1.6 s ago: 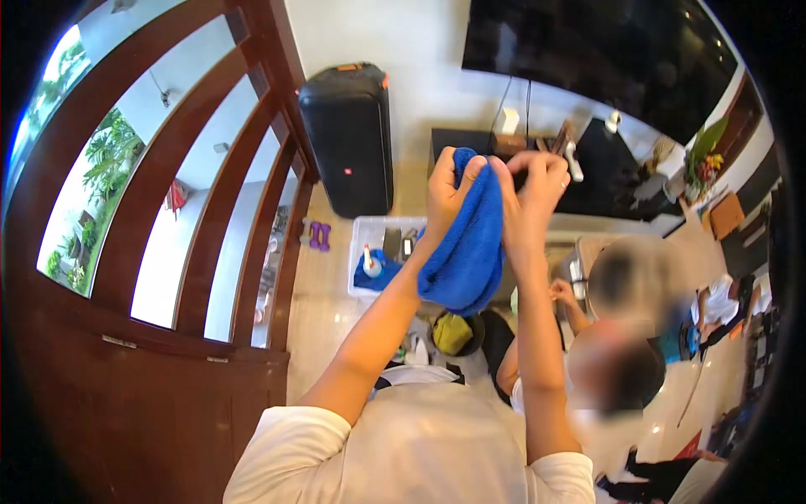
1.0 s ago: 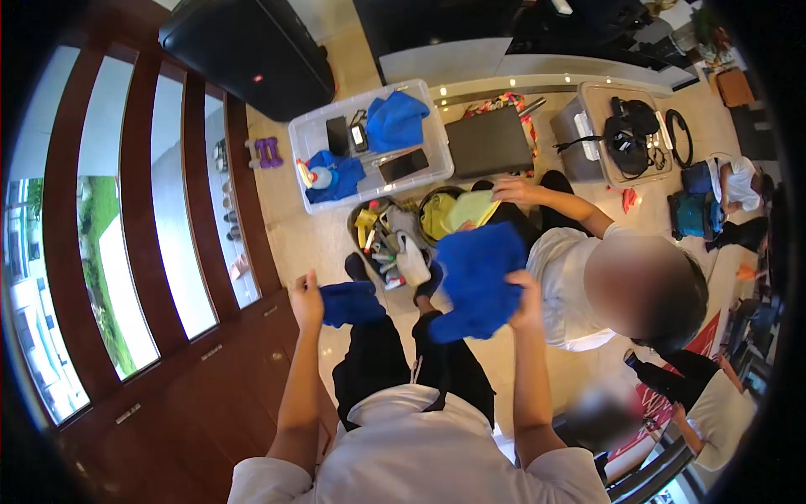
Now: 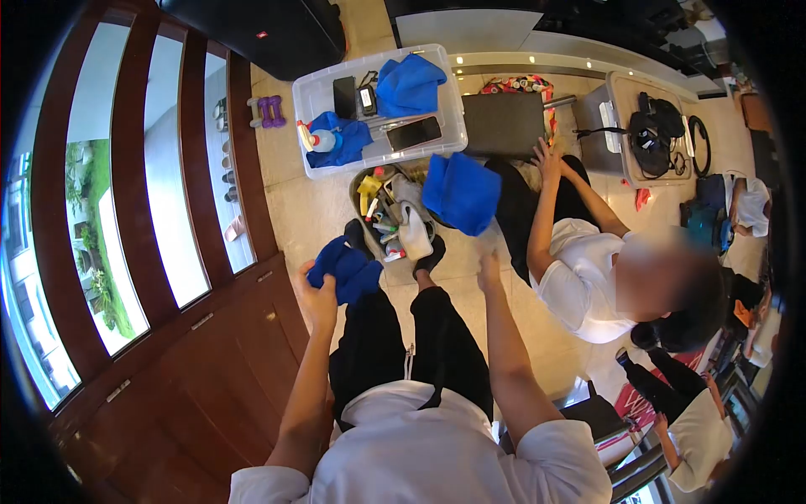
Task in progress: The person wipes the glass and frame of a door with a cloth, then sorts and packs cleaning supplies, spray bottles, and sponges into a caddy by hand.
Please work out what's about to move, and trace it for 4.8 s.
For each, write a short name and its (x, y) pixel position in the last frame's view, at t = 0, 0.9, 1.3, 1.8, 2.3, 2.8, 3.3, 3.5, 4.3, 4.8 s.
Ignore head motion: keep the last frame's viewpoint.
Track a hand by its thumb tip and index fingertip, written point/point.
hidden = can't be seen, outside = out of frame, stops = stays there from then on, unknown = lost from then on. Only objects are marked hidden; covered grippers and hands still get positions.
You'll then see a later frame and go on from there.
blue microfiber cloth: (346, 270) (390, 252) (397, 212) (370, 240) (382, 224) (400, 214) (389, 211) (354, 213) (91, 131) (128, 358)
left hand: (326, 278)/(313, 264) (255, 253)/(314, 229) (286, 275)/(327, 252) (241, 275)/(279, 261) (245, 264)/(254, 257) (252, 265)/(260, 250) (216, 266)/(227, 251) (208, 308)/(201, 293) (140, 354)/(130, 345) (150, 376)/(154, 357)
right hand: (477, 247)/(486, 240) (467, 216)/(440, 223) (465, 228)/(409, 239) (450, 262)/(467, 209) (496, 233)/(499, 209) (536, 200)/(526, 187) (572, 177)/(540, 174) (555, 144)/(521, 136) (46, 196)/(48, 181) (111, 351)/(103, 352)

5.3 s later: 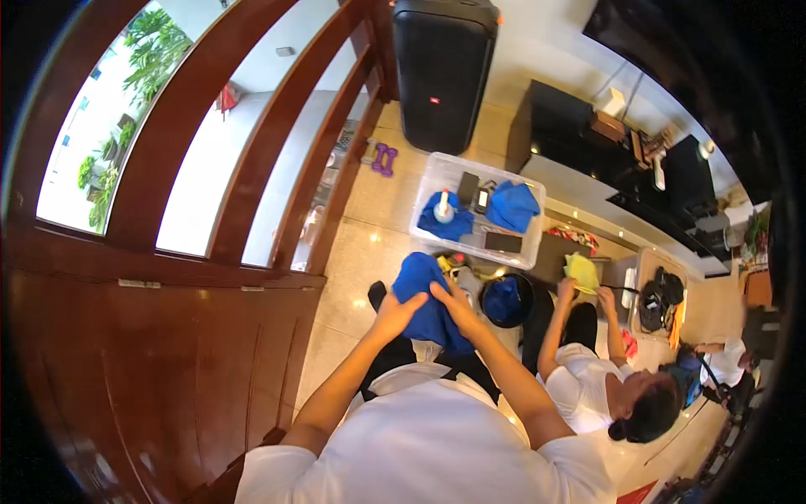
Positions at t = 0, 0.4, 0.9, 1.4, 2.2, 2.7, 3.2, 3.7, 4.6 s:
blue microfiber cloth: (428, 300) (530, 319) (529, 315) (533, 305) (464, 343) (525, 348) (505, 293) stops
left hand: (424, 299)/(421, 285) (509, 309)/(534, 324) (533, 321)/(528, 312) (541, 298)/(537, 288) (491, 322)/(483, 303) (410, 343)/(403, 336) (394, 360)/(391, 357) (387, 348)/(388, 349) (353, 343)/(355, 357)
right hand: (430, 285)/(435, 278) (564, 343)/(554, 335) (584, 353)/(580, 345) (607, 333)/(606, 327) (531, 350)/(516, 348) (559, 340)/(556, 337) (527, 367)/(525, 366) (523, 375)/(522, 371) (396, 443)/(394, 441)

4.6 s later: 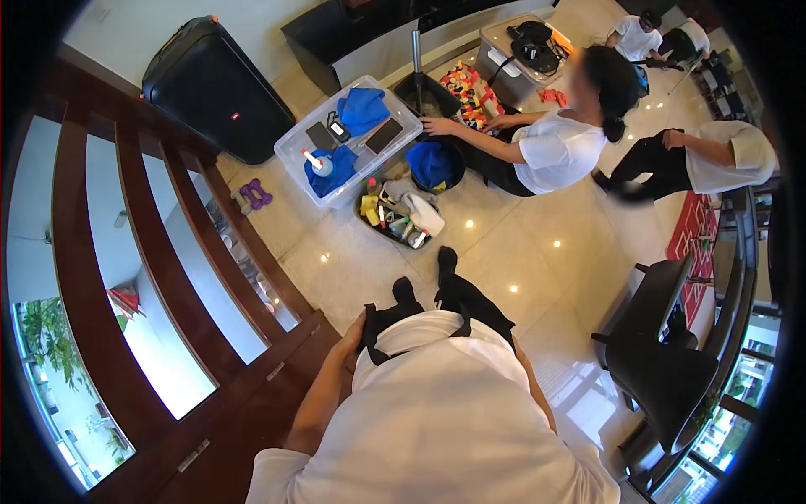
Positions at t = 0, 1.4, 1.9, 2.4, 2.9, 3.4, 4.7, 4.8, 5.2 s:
gray cleaning caddy: (397, 212) (397, 212) (397, 212) (397, 212) (394, 208) (392, 211) (384, 199) stops
left hand: (363, 308)/(380, 316) (370, 273)/(345, 262) (358, 267)/(340, 255) (360, 265)/(342, 253) (362, 264)/(345, 252) stops
right hand: (493, 337)/(492, 339) (403, 186)/(403, 187) (399, 193)/(403, 186) (394, 189)/(402, 183) (397, 190)/(407, 183) (390, 195)/(396, 189) (408, 280)/(436, 270) stops

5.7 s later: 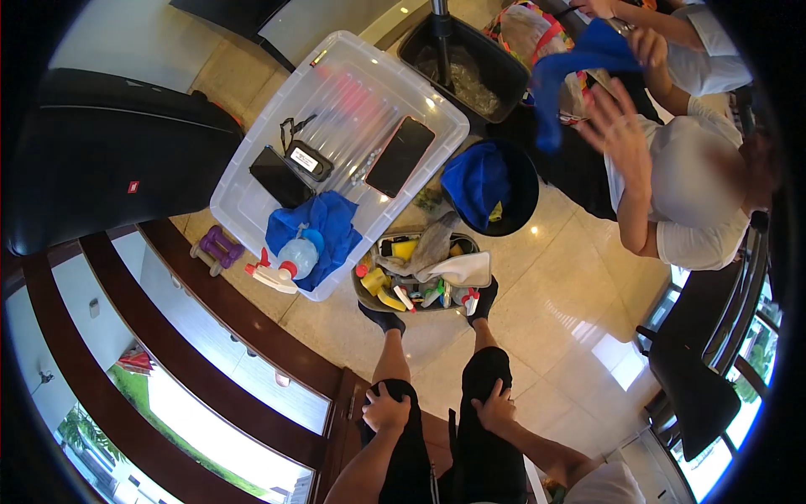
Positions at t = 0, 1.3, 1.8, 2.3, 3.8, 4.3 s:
clear blue spray bottle with red and white trigger: (296, 260) (296, 260) (395, 282) (551, 311) (522, 297) (454, 350)
white cleaning pad: (461, 270) (461, 270) (461, 270) (457, 273) (506, 183) (506, 183)
left hand: (405, 398)/(379, 384) (401, 395)/(379, 385) (402, 399)/(378, 385) (433, 276)/(421, 261) (404, 373)/(400, 364) (467, 372)/(441, 337)
right hand: (474, 403)/(504, 381) (316, 294)/(302, 252) (395, 303)/(401, 285) (548, 319)/(561, 305) (527, 313)/(536, 294) (467, 370)/(473, 335)

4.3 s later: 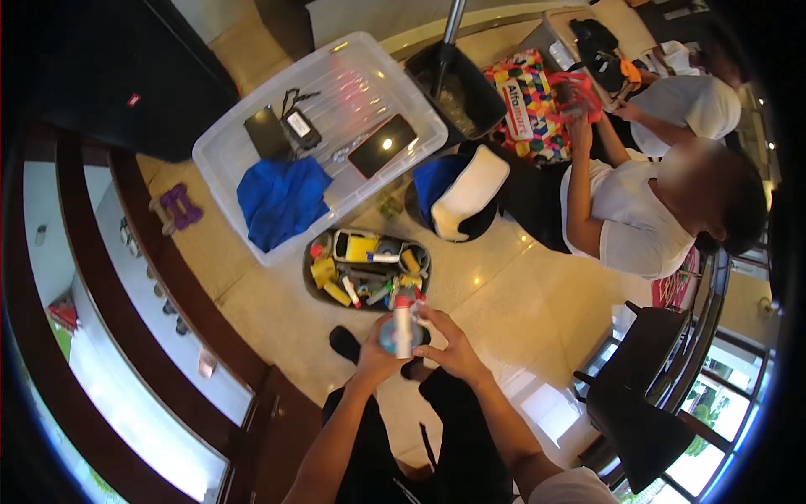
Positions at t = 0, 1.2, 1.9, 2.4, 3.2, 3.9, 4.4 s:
clear blue spray bottle with red and white trigger: (402, 333) (333, 276) (330, 267) (338, 259) (327, 267) (328, 271) (321, 272)
white cleaning pad: (469, 192) (468, 185) (448, 192) stops
worn green-yellow scouring pad: (392, 205) (392, 205) (392, 205) (392, 205) (378, 206) (382, 198) (376, 211)
left hand: (415, 353)/(392, 314) (346, 281)/(323, 260) (343, 278)/(314, 259) (350, 275)/(321, 255) (343, 278)/(312, 259) (345, 281)/(316, 264) (337, 280)/(307, 265)
right hand: (419, 343)/(428, 306) (421, 213)/(428, 206) (412, 211)/(420, 189) (398, 226)/(395, 212) (379, 217)/(380, 214) (383, 206)/(383, 193) (380, 217)/(382, 205)

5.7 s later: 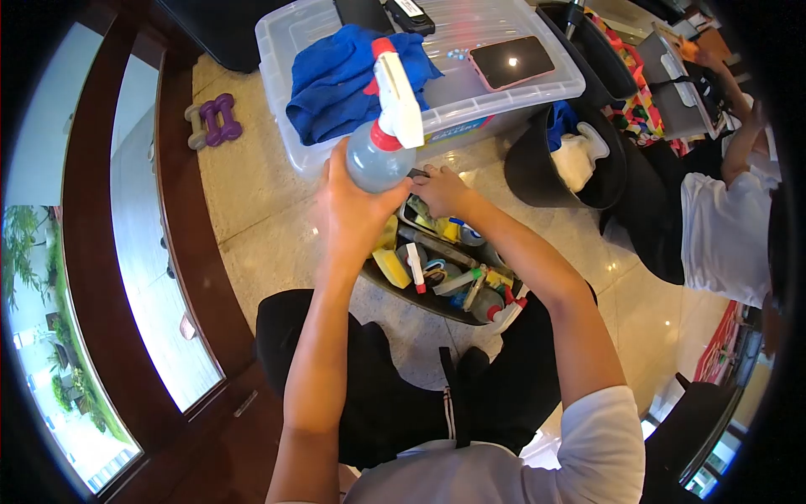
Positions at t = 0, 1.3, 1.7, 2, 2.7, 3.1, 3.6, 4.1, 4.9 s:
clear blue spray bottle with red and white trigger: (380, 151) (486, 210) (383, 224) (367, 241) (364, 227) (373, 227) stops
left hand: (405, 184)/(352, 141) (411, 285)/(389, 261) (403, 285)/(386, 257) (408, 311)/(397, 269) (376, 242)/(354, 238) (370, 230)/(354, 219) (425, 263)/(405, 263) (425, 279)/(418, 255) (447, 276)/(446, 263)
right hand: (432, 209)/(410, 184) (474, 225)/(496, 191) (378, 249)/(382, 206) (388, 250)/(378, 237) (463, 217)/(457, 203) (482, 243)/(479, 228) (451, 282)/(449, 259) (477, 302)/(461, 290) (500, 292)/(492, 275)

